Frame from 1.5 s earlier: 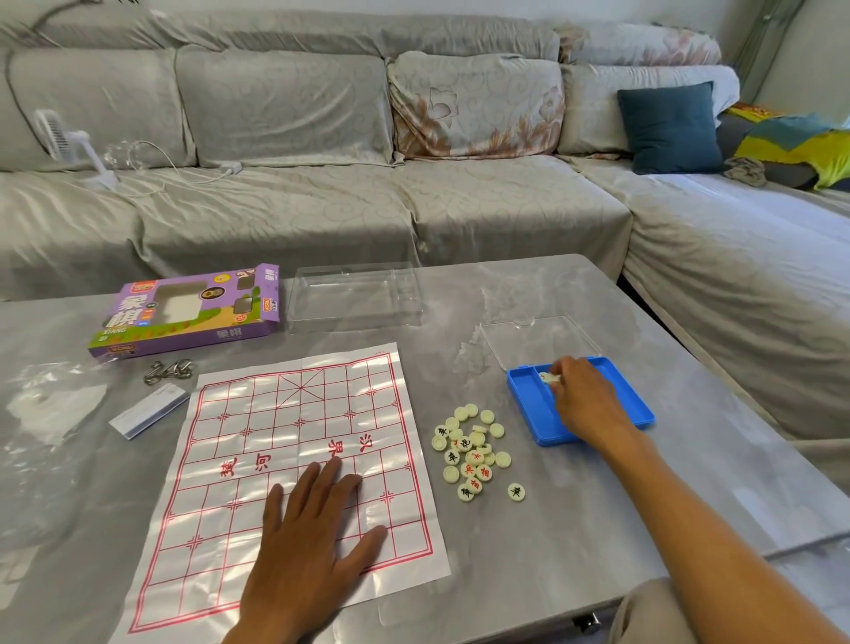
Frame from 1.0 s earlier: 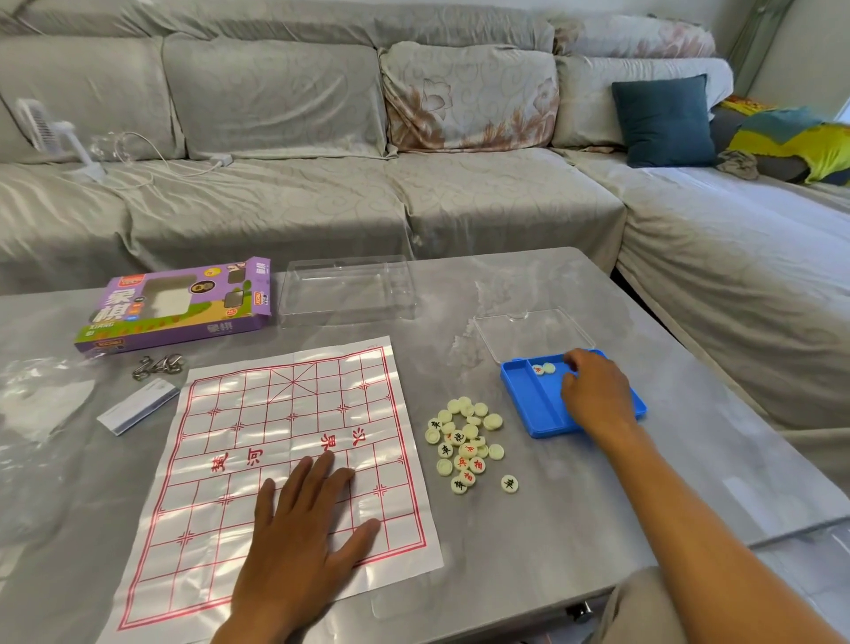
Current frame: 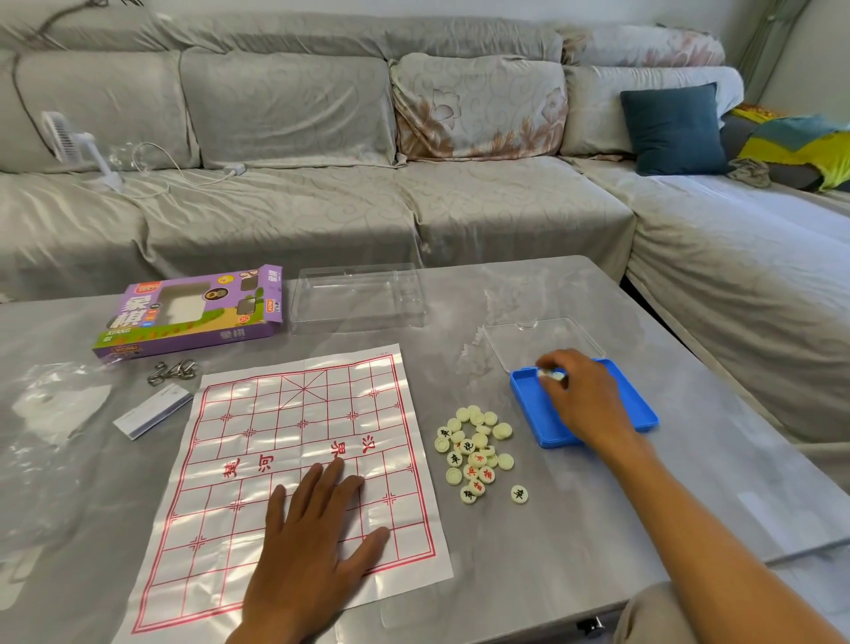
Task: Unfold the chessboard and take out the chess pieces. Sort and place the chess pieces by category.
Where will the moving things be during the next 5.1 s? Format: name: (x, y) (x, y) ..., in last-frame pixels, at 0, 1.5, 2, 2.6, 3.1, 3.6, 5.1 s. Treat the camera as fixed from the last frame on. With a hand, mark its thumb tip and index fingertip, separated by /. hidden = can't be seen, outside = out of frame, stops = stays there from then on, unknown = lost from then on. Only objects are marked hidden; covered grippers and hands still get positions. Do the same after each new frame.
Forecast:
blue plastic case with clear lid: (582, 397) (582, 397) (582, 397) (582, 397) (582, 397) (583, 399) (552, 345)
left hand: (388, 525)/(366, 477) (386, 527)/(362, 494) (390, 526)/(367, 488) (386, 529)/(365, 464) (387, 527)/(366, 466) (389, 526)/(368, 472) (385, 527)/(362, 473)
right hand: (543, 374)/(539, 368) (558, 391)/(545, 371) (520, 377)/(522, 371) (618, 418)/(611, 414) (574, 392)/(573, 403) (562, 449)/(556, 430) (505, 502)/(513, 492)

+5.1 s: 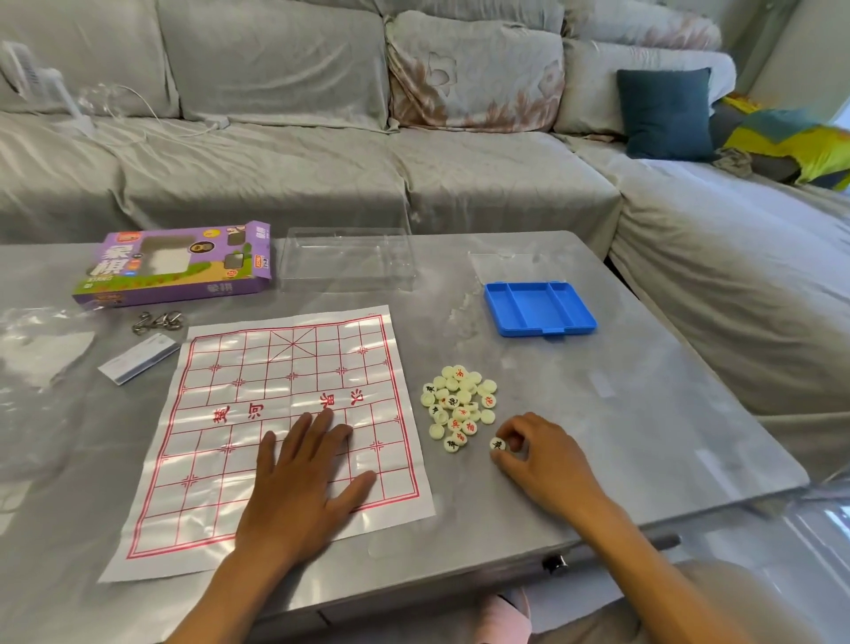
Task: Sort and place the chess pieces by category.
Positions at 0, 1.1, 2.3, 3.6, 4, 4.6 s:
round chess piece with black character: (498, 445) hidden (488, 465) stops
round chess piece with black character: (450, 444) hidden (458, 463) (468, 457) stops
right hand: (487, 451)/(494, 443) (471, 431)/(456, 434) (453, 458)/(458, 447) (459, 426)/(453, 431) (460, 431)/(455, 431) (446, 426)/(439, 404)

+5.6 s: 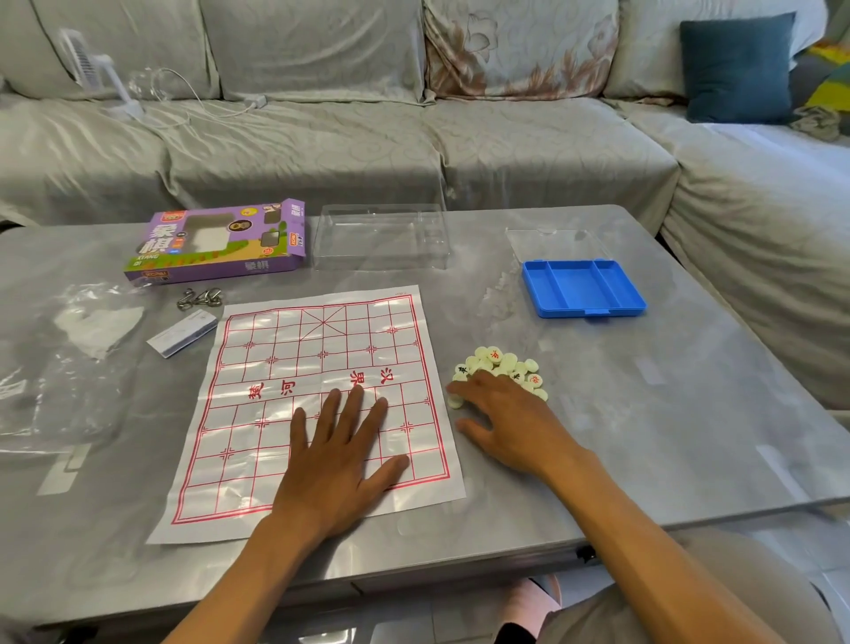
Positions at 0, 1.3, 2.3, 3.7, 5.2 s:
round chess piece with black character: hidden (540, 395) (544, 415) (528, 439) (528, 439)
right hand: (456, 413)/(449, 391) (542, 400)/(544, 390) (543, 409)/(542, 408) (531, 375)/(530, 371) (547, 371)/(542, 373)

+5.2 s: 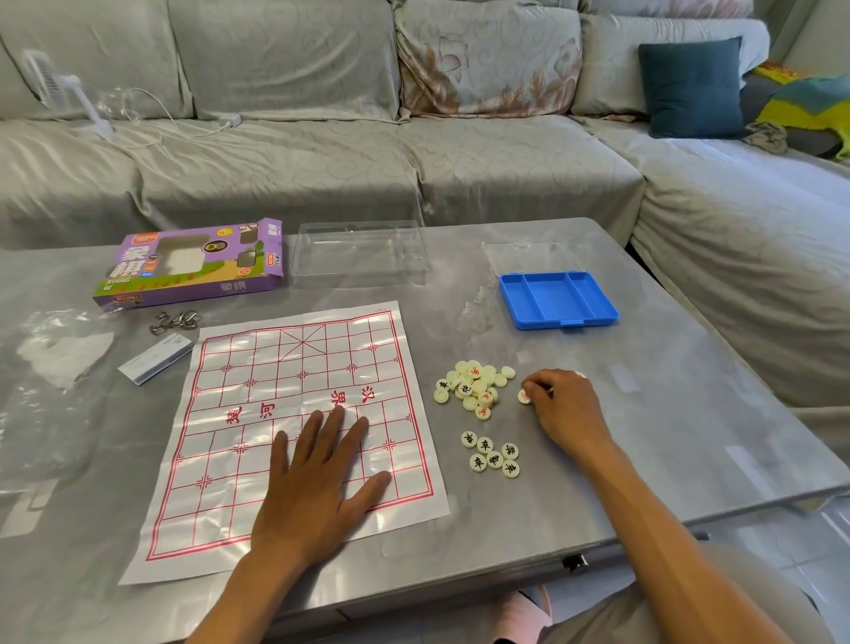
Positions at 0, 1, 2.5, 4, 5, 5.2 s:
round chess piece with red character: (525, 396) hidden (585, 366) stops
round chess piece with black character: hidden (515, 408) (518, 441) stops
right hand: (526, 383)/(521, 385) (514, 404)/(504, 402) (505, 397)/(502, 395) (503, 408)/(502, 402) (506, 389)/(507, 387) (528, 385)/(522, 386)

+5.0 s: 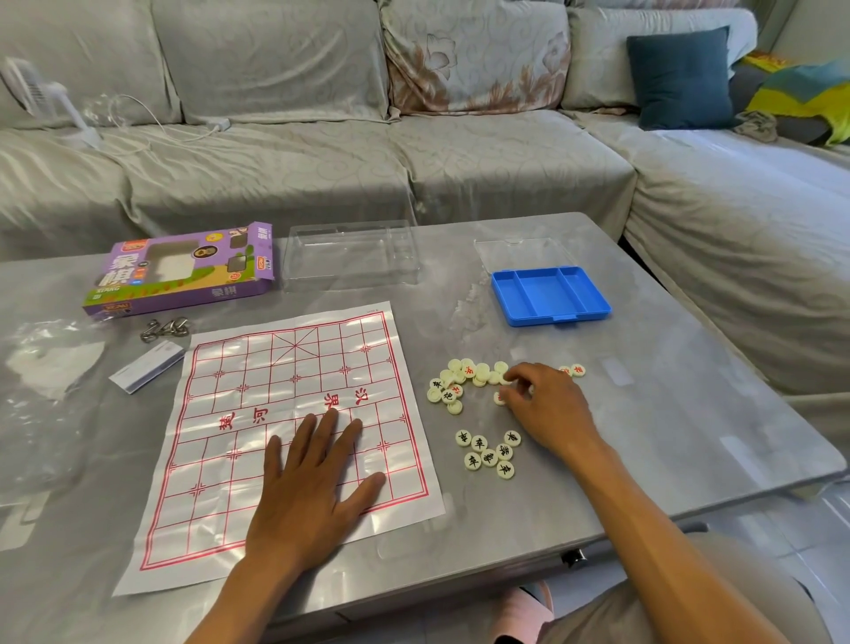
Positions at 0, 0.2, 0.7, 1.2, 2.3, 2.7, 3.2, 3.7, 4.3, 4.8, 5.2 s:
round chess piece with red character: (501, 397) (511, 395) (537, 389) hidden hidden hidden hidden hidden hidden hidden hidden
round chess piece with red character: hidden hidden (463, 394) (491, 406) (536, 389) (536, 389) hidden hidden hidden hidden hidden
round chess piece with black character: hidden hidden hidden (449, 395) (461, 403) (470, 413) (482, 424) stops
round chess piece with red character: hidden hidden hidden hidden hidden hidden (479, 386) (484, 394) (516, 397) (542, 400) hidden
right hand: (499, 386)/(500, 384) (521, 381)/(515, 383) (460, 388)/(469, 399) (496, 391)/(504, 402) (461, 404)/(449, 394) (463, 382)/(454, 364) (479, 380)/(479, 375) (491, 379)/(485, 386) (527, 393)/(525, 391) (574, 376)/(571, 372) (516, 380)/(520, 378)

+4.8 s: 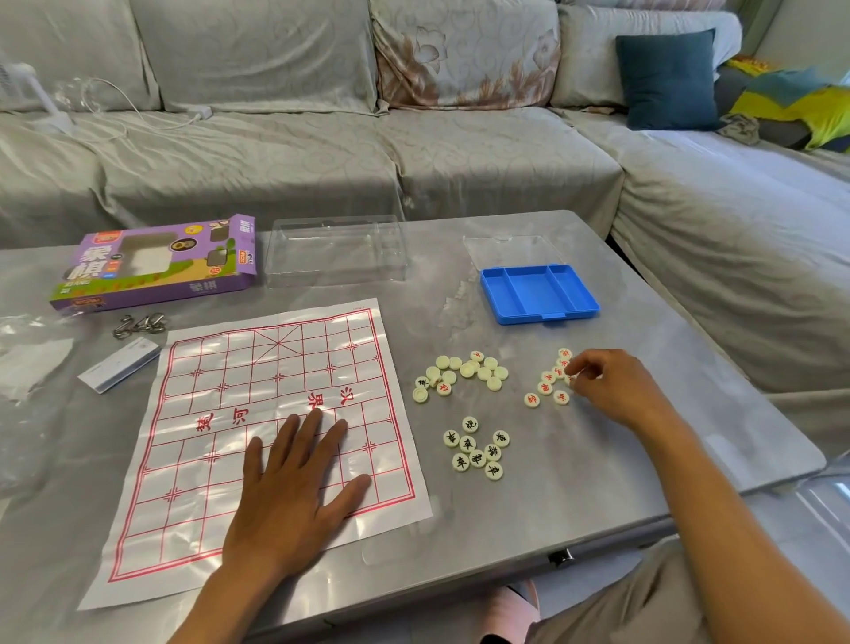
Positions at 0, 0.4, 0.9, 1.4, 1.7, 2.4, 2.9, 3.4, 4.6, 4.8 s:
round chess piece with black character: (494, 384) (494, 384) (496, 384) (494, 398) (491, 425) stops
right hand: (563, 375)/(561, 371) (505, 379)/(510, 377) (501, 376)/(496, 373) (497, 390)/(490, 394) (499, 374)/(498, 359) (491, 381)/(495, 388) (475, 378)/(482, 370) (496, 365)/(491, 369) (505, 364)/(499, 364) (495, 370)/(495, 370)

